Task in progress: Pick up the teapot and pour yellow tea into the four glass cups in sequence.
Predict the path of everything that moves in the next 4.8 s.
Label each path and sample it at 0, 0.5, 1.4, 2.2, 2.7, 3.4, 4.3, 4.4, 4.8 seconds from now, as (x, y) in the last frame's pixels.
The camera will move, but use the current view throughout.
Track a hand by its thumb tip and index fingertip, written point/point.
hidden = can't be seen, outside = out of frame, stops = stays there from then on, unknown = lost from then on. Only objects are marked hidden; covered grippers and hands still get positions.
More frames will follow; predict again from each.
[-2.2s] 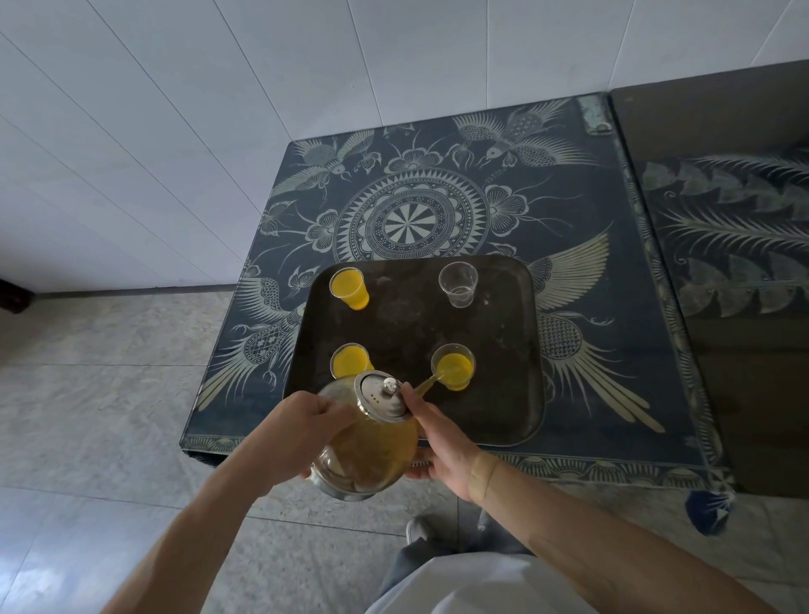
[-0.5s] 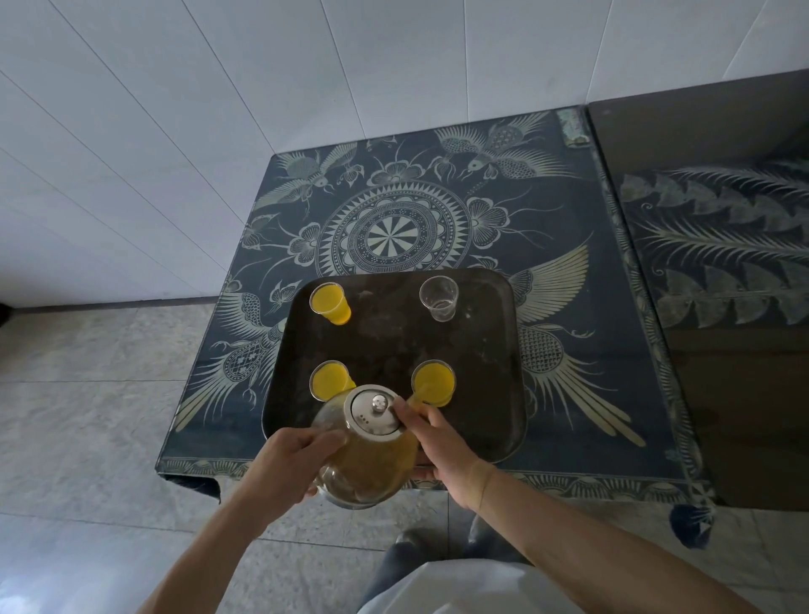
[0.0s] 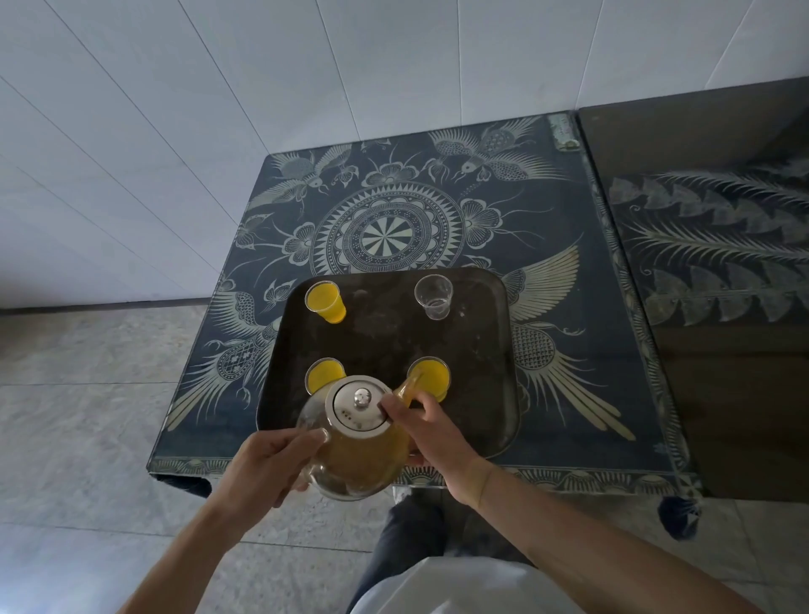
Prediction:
glass teapot with metal lid: (355, 441) (346, 389) (344, 302) (357, 299) (357, 300) (352, 301) (343, 299) stops
left hand: (324, 433)/(308, 478) (311, 375)/(300, 413) (318, 281)/(301, 309) (348, 275)/(332, 300) (351, 274)/(334, 299) (348, 272)/(327, 299) (342, 266)/(322, 294) (341, 267)/(322, 293) (342, 263)/(328, 287)
right hand: (382, 396)/(398, 392) (379, 348)/(395, 345) (371, 276)/(389, 291) (391, 277)/(395, 294) (394, 279)/(392, 297) (391, 284)/(389, 301) (386, 285)/(379, 302) stops

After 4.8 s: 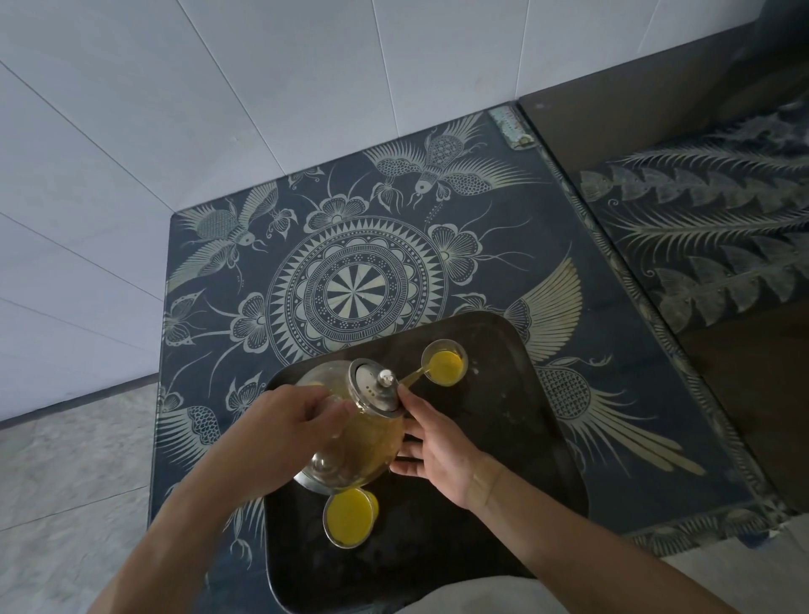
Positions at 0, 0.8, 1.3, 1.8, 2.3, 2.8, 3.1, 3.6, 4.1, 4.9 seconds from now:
glass teapot with metal lid: (350, 427) (346, 421) (347, 418) (353, 418) (367, 413) (374, 409) (392, 416) (370, 483) (235, 520) (149, 521)
left hand: (349, 397)/(334, 428) (353, 396)/(334, 426) (357, 395)/(339, 422) (358, 395)/(342, 417) (351, 407)/(343, 443) (337, 441)/(322, 480) (358, 474)/(347, 490) (323, 573)/outside (162, 611)/outside (92, 599)/outside
right hand: (398, 387)/(382, 397) (398, 387)/(377, 396) (400, 386)/(378, 394) (405, 384)/(386, 392) (411, 381)/(405, 378) (402, 376)/(423, 342) (416, 388)/(435, 339) (385, 456)/(401, 375) (207, 506)/(258, 411) (119, 492)/(165, 427)

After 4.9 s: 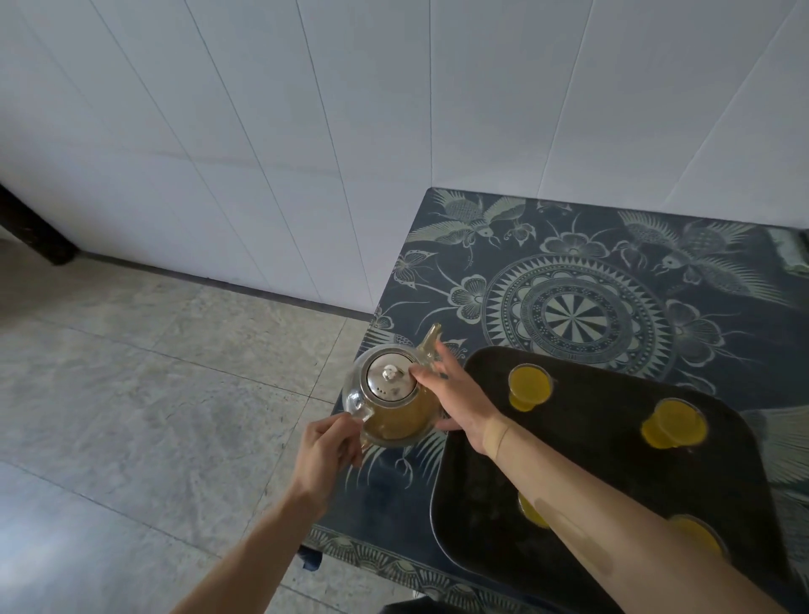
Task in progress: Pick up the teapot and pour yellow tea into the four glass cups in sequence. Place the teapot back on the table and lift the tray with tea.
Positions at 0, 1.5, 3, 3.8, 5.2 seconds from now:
left hand: (358, 424)/(346, 456) (333, 421)/(337, 426) (465, 421)/(451, 408) (454, 430)/(448, 416) (448, 458)/(440, 448)
right hand: (409, 359)/(433, 335) (422, 367)/(428, 360) (772, 507)/(786, 496) (753, 534)/(751, 489) (766, 498)/(753, 476)

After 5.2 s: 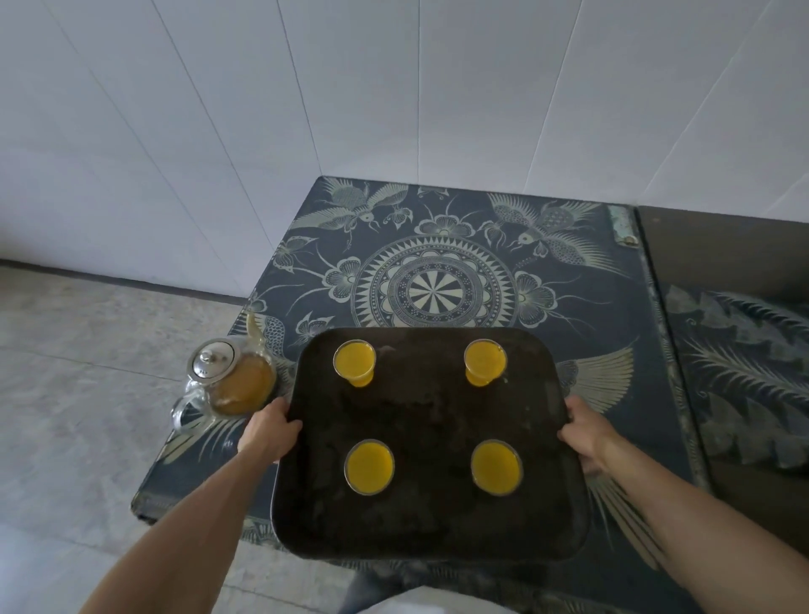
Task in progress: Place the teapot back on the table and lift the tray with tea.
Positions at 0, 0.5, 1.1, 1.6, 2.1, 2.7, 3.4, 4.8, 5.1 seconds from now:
dark serving tray with four cups: (430, 439) (414, 478) (331, 563) outside outside outside outside hidden hidden
left hand: (296, 424)/(291, 417) (262, 499)/(257, 490) outside outside outside outside outside unknown
right hand: (561, 431)/(554, 415) (540, 432)/(532, 413) (465, 459)/(453, 434) (353, 519)/(341, 494) (214, 602)/(199, 581) outside outside outside unknown

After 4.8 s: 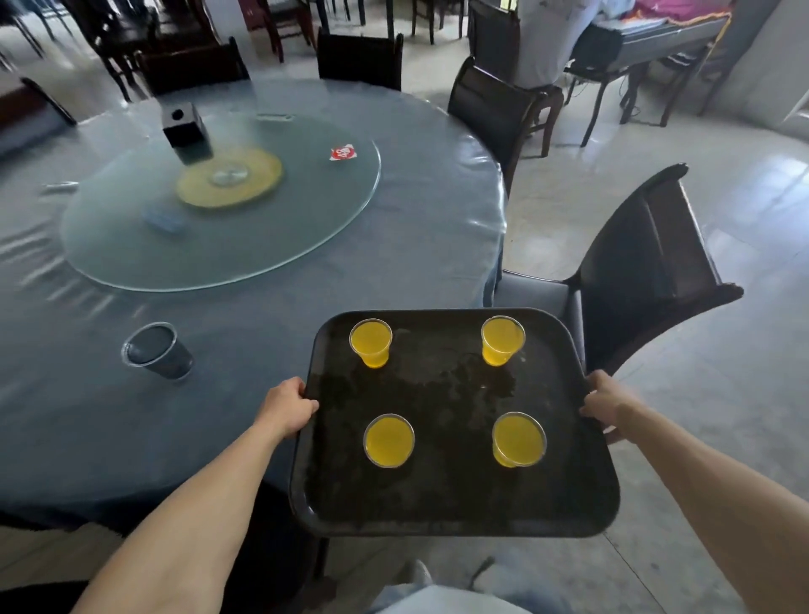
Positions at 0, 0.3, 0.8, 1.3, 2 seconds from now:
dark serving tray with four cups: (451, 419) (413, 383) (381, 337) (362, 319) (355, 317)
left hand: (312, 399)/(308, 395) (284, 389)/(279, 389) (266, 383)/(258, 388) (263, 378)/(259, 382) (267, 381)/(263, 382)
right hand: (583, 408)/(575, 385) (530, 353)/(524, 338) (465, 280)/(456, 272) (429, 259)/(419, 254) (413, 256)/(405, 254)

